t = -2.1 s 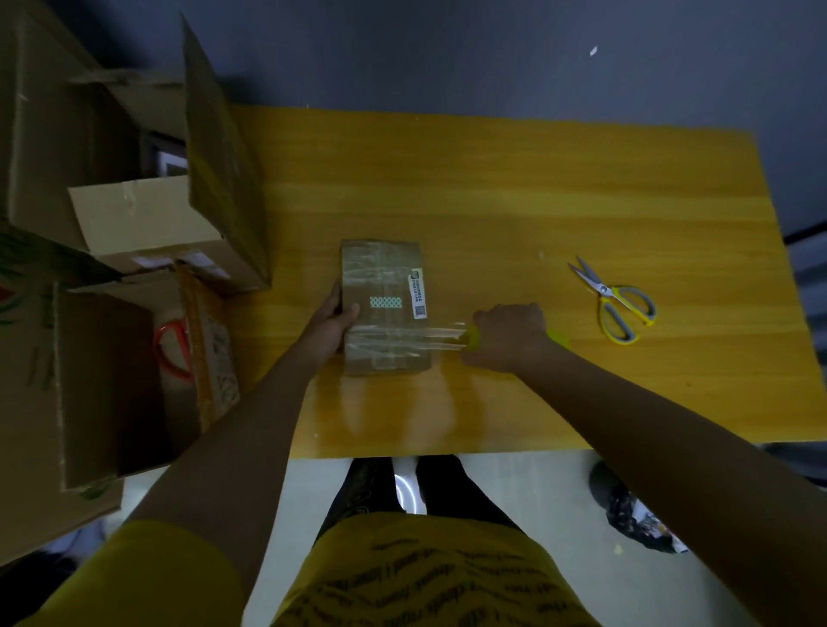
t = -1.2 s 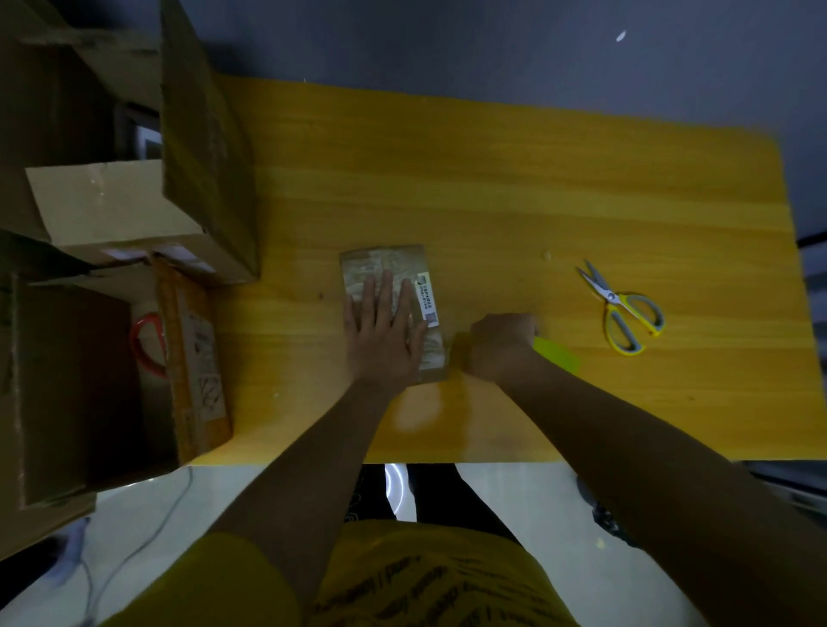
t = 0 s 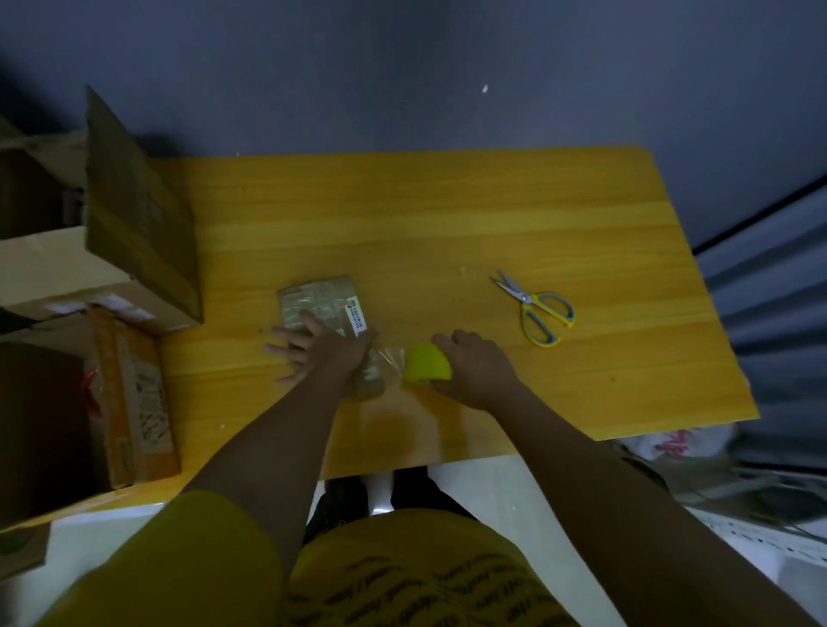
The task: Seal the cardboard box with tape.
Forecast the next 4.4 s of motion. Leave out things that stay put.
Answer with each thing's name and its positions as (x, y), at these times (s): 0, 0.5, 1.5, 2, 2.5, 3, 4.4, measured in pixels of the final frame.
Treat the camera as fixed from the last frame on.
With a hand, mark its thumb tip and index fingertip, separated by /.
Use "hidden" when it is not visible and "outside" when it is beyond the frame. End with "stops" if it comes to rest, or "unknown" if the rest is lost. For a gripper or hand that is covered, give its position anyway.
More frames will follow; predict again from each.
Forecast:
small cardboard box with white label: (329, 339) (330, 278) (290, 121) (324, 234) (334, 347) (330, 342) (344, 341)
yellow roll of packing tape: (446, 363) (488, 309) (428, 196) (447, 264) (429, 366) (419, 374) (478, 352)
left hand: (382, 325)/(300, 314) (355, 269)/(276, 224) (258, 105)/(265, 51) (284, 225)/(331, 243) (306, 337)/(323, 334) (340, 402)/(323, 325) (349, 410)/(350, 351)
right hand: (426, 383)/(433, 338) (465, 322)/(459, 282) (369, 235)/(380, 145) (371, 308)/(371, 241) (358, 364)/(359, 361) (323, 401)/(336, 346) (420, 346)/(430, 333)

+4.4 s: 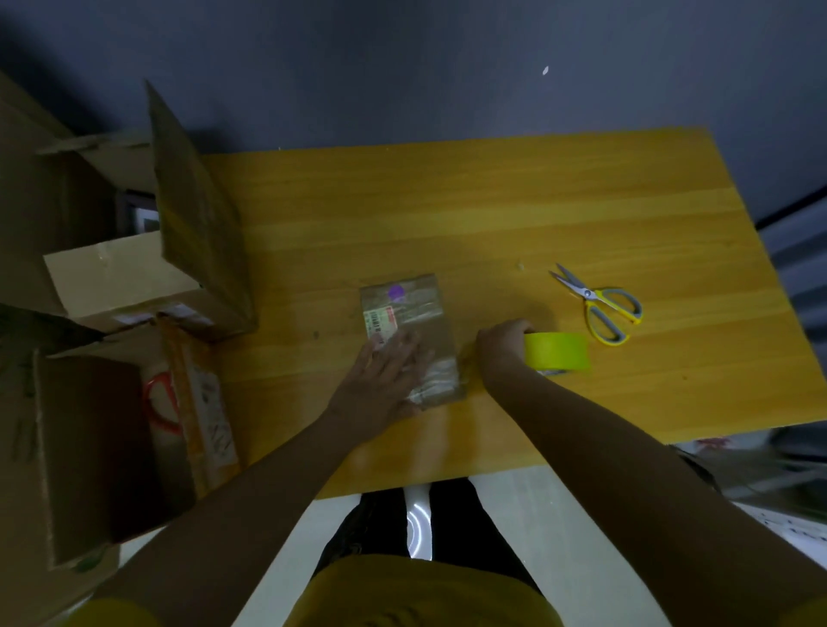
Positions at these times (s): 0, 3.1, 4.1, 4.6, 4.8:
small cardboard box with white label: (411, 344) (408, 304) (410, 300) (413, 301) (407, 303)
yellow roll of packing tape: (545, 352) (515, 358) (524, 364) (524, 370) (550, 371)
yellow-handled scissors: (596, 303) (524, 279) (530, 297) stops
left hand: (421, 417)/(417, 355) (446, 356)/(414, 308) (464, 348)/(459, 346) (468, 351)/(467, 348) (459, 349)/(459, 349)
right hand: (487, 348)/(494, 333) (530, 278)/(521, 258) (477, 347)/(495, 352) (476, 341)/(484, 340) (516, 328)/(530, 337)

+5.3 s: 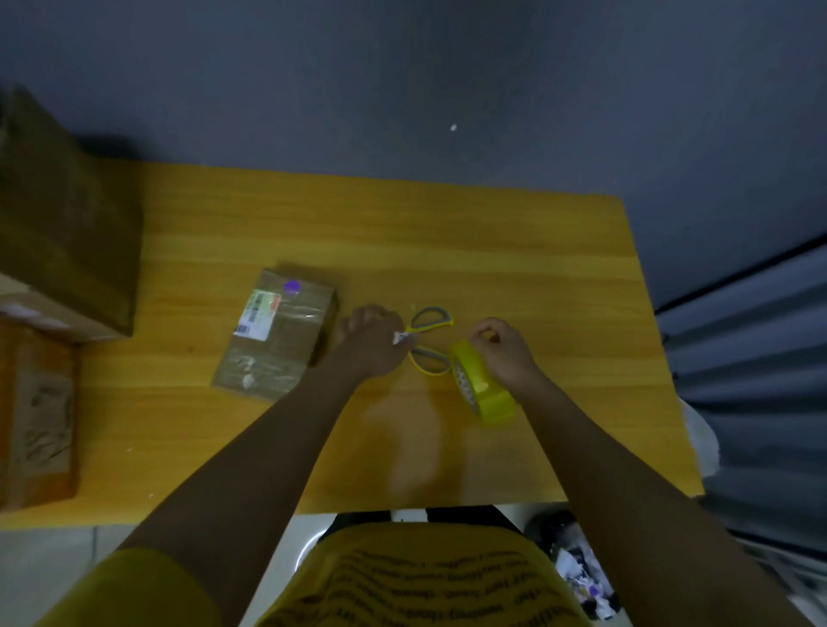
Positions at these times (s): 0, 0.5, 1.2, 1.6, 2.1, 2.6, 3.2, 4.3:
small cardboard box with white label: (278, 334) (278, 334) (278, 334) (278, 334) (278, 334) (290, 335) (287, 332) (207, 209)
yellow roll of packing tape: (483, 381) (568, 329) (542, 314) (532, 303) stops
left hand: (420, 336)/(405, 335) (578, 313)/(568, 319) (605, 271)/(570, 276) (568, 316)/(535, 294) (409, 295)/(393, 307) (271, 361)/(257, 321) (275, 359)/(262, 320) (119, 223)/(125, 209)
right hand: (475, 338)/(471, 338) (582, 284)/(585, 282) (590, 294)/(609, 294) (586, 293)/(623, 298) (452, 293)/(446, 283) (312, 389)/(309, 389) (293, 375)/(316, 362) (224, 237)/(237, 205)

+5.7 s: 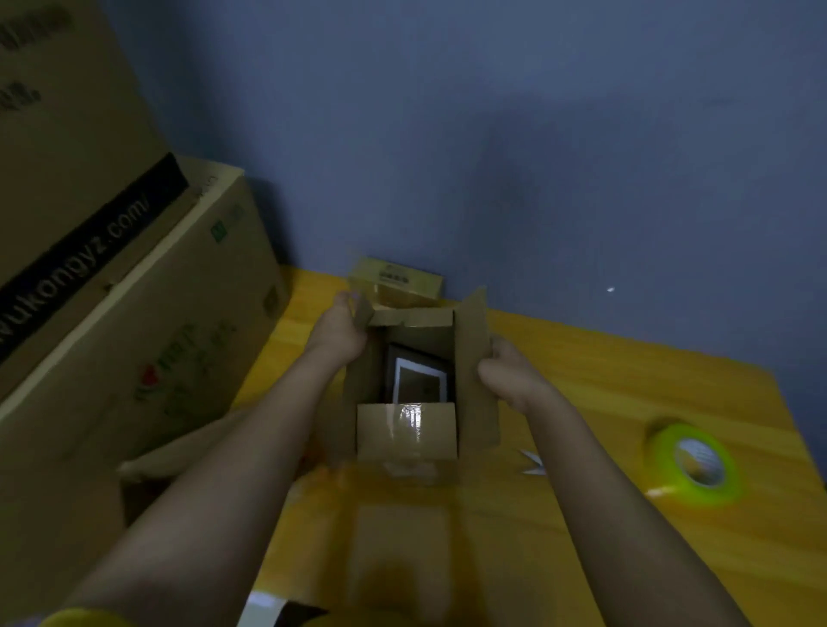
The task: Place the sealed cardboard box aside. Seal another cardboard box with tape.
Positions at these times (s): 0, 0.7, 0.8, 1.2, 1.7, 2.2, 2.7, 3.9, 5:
brown cardboard box with a framed item inside: (411, 385) (485, 430) (481, 426) (490, 436) (487, 439) (481, 436) (496, 434) (509, 405) (480, 419)
left hand: (366, 323)/(348, 291) (469, 375)/(485, 335) (469, 371)/(485, 336) (490, 366)/(481, 342) (482, 376)/(475, 331) (483, 371)/(479, 332) (489, 373)/(475, 330) (459, 397)/(434, 388) (696, 473)/(668, 451)
right hand: (481, 368)/(461, 346) (553, 408)/(564, 345) (544, 397)/(540, 349) (507, 363)/(516, 355) (504, 390)/(516, 349) (492, 382)/(502, 329) (504, 378)/(488, 348) (468, 397)/(456, 394) (692, 499)/(685, 458)

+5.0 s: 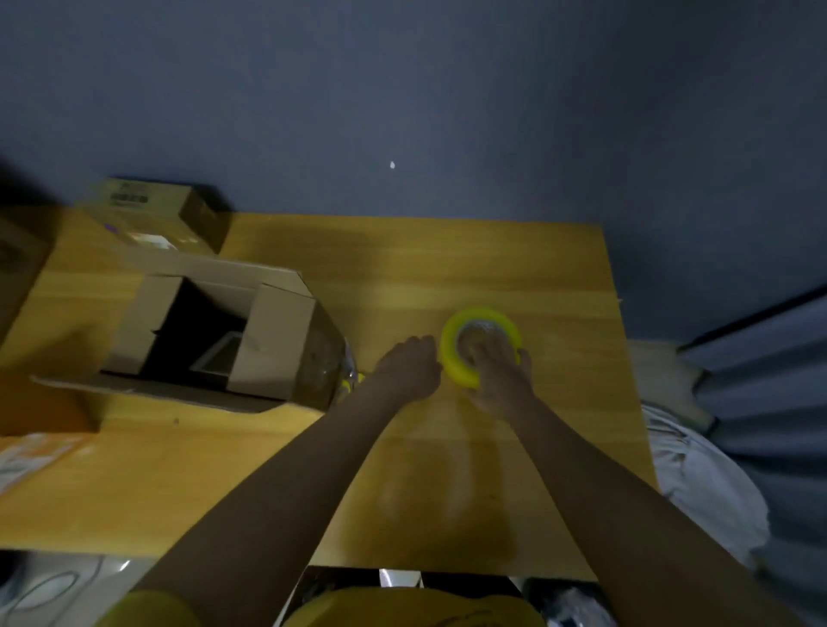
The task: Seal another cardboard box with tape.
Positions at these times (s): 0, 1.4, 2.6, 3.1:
yellow roll of packing tape: (481, 346) (480, 342) (496, 357) (446, 348)
left hand: (439, 361)/(427, 342) (506, 352)/(503, 330) (500, 363)/(496, 328) (479, 365)/(457, 322)
right hand: (466, 384)/(469, 343) (559, 336)/(552, 329) (557, 296)/(523, 263) (542, 302)/(529, 245)

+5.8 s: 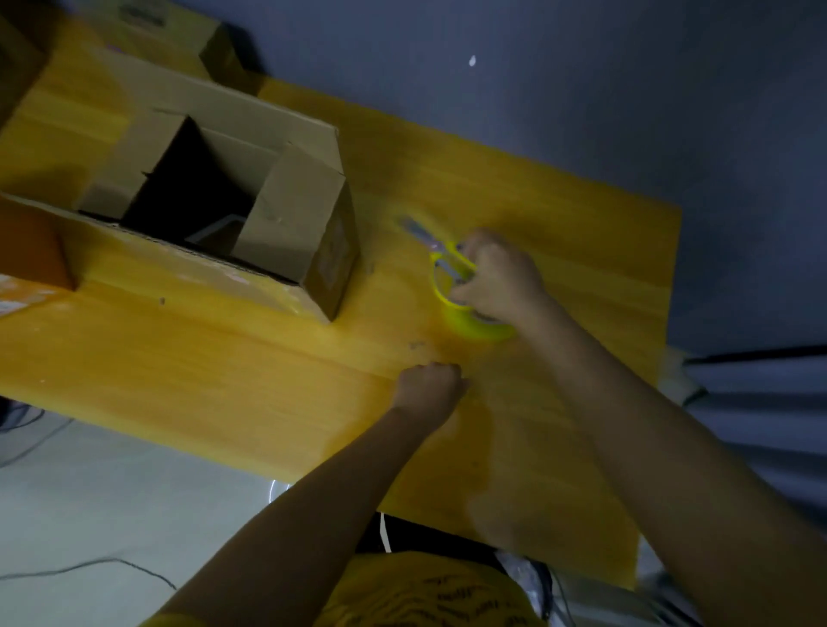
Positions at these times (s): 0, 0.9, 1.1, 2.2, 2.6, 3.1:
yellow-handled scissors: (446, 259) (606, 363) (605, 367) (533, 347) (521, 374) (541, 301)
left hand: (466, 374)/(445, 376) (465, 341)/(480, 334) (443, 328)/(447, 321) (446, 321)/(450, 315) (438, 311)/(445, 306) (444, 316)/(440, 309)
right hand: (453, 288)/(466, 256) (588, 376)/(619, 377) (589, 380)/(630, 376) (538, 330)/(531, 347) (524, 366)/(513, 381) (545, 304)/(559, 295)

